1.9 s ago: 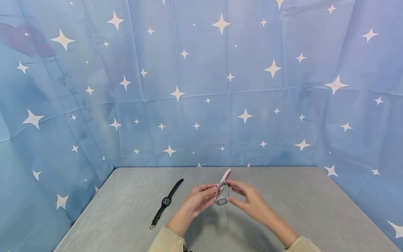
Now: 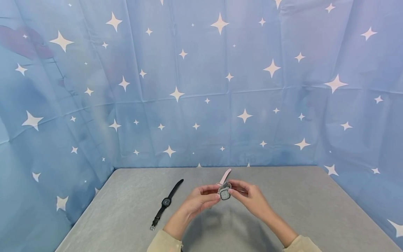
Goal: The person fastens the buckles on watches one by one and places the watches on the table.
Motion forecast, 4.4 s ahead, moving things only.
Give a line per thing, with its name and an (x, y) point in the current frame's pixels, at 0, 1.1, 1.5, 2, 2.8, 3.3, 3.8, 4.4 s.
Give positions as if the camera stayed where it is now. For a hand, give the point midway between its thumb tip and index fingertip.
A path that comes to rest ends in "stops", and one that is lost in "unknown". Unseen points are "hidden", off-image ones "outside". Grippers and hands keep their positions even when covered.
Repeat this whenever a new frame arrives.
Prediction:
gray watch with square face: (225, 192) (217, 189) (212, 187) (206, 186) (200, 193) (197, 202) stops
left hand: (225, 192) (218, 189) (214, 187) (208, 186) (203, 192) (200, 202) (200, 202) (203, 199)
right hand: (234, 186) (226, 185) (221, 185) (215, 184) (209, 192) (206, 201) (207, 199) (211, 196)

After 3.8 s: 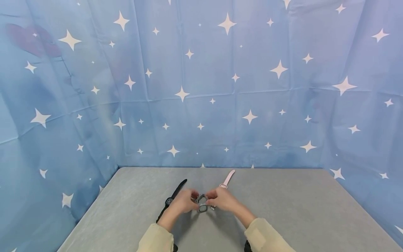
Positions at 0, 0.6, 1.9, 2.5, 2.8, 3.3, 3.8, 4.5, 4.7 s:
left hand: (204, 203) (207, 199) (220, 197) (226, 198) (229, 200) (231, 200) (233, 200) (234, 202) (236, 204)
right hand: (210, 200) (215, 197) (225, 194) (233, 191) (235, 186) (238, 177) (236, 175) (232, 175) (232, 174)

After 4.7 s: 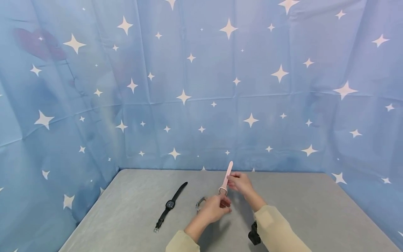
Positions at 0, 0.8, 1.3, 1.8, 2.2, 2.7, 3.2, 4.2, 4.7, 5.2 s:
left hand: (236, 207) (237, 208) (236, 204) (234, 199) (232, 193) (223, 186) (217, 182) (213, 178) stops
right hand: (233, 177) (235, 172) (236, 171) (236, 172) (235, 172) (237, 173) (236, 176) (234, 182) (233, 185) (232, 186)

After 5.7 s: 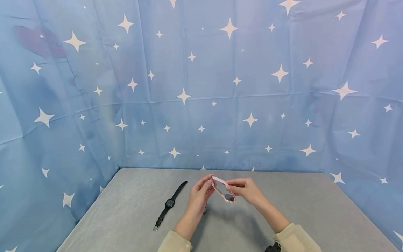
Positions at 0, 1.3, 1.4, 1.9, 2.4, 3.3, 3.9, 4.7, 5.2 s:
pink strap watch: (227, 195) (219, 200) (220, 200) (220, 203) (222, 201) (220, 207) stops
left hand: (217, 179) (228, 188) (229, 189) (231, 194) (232, 197) (231, 196) (228, 195) stops
right hand: (231, 186) (227, 187) (228, 188) (233, 191) (234, 186) (233, 193) (232, 193) stops

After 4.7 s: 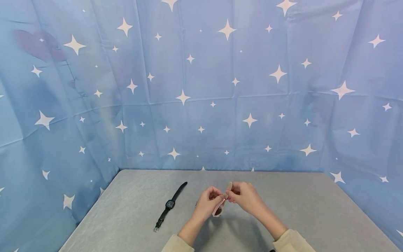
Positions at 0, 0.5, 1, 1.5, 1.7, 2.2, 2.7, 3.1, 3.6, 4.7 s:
pink strap watch: (219, 207) (218, 207) (217, 206) (221, 200) (220, 198) (220, 197) (219, 198) (220, 198) (221, 198) (218, 200)
right hand: (231, 194) (231, 195) (231, 194) (231, 195) (232, 192) (234, 191) (233, 194) (232, 194) (230, 190) (232, 186)

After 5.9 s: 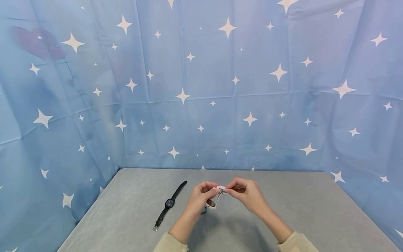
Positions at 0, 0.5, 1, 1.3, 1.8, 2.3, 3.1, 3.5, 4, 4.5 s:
pink strap watch: (215, 198) (215, 199) (215, 200) (216, 201) (218, 201) (220, 199) (220, 202) (220, 203) (220, 202) (223, 202)
left hand: (223, 189) (223, 189) (224, 190) (224, 191) (227, 192) (226, 191) (224, 197) (224, 199) (218, 200) (221, 198)
right hand: (231, 191) (231, 193) (231, 194) (231, 194) (229, 194) (231, 192) (227, 199) (222, 201) (225, 200) (229, 198)

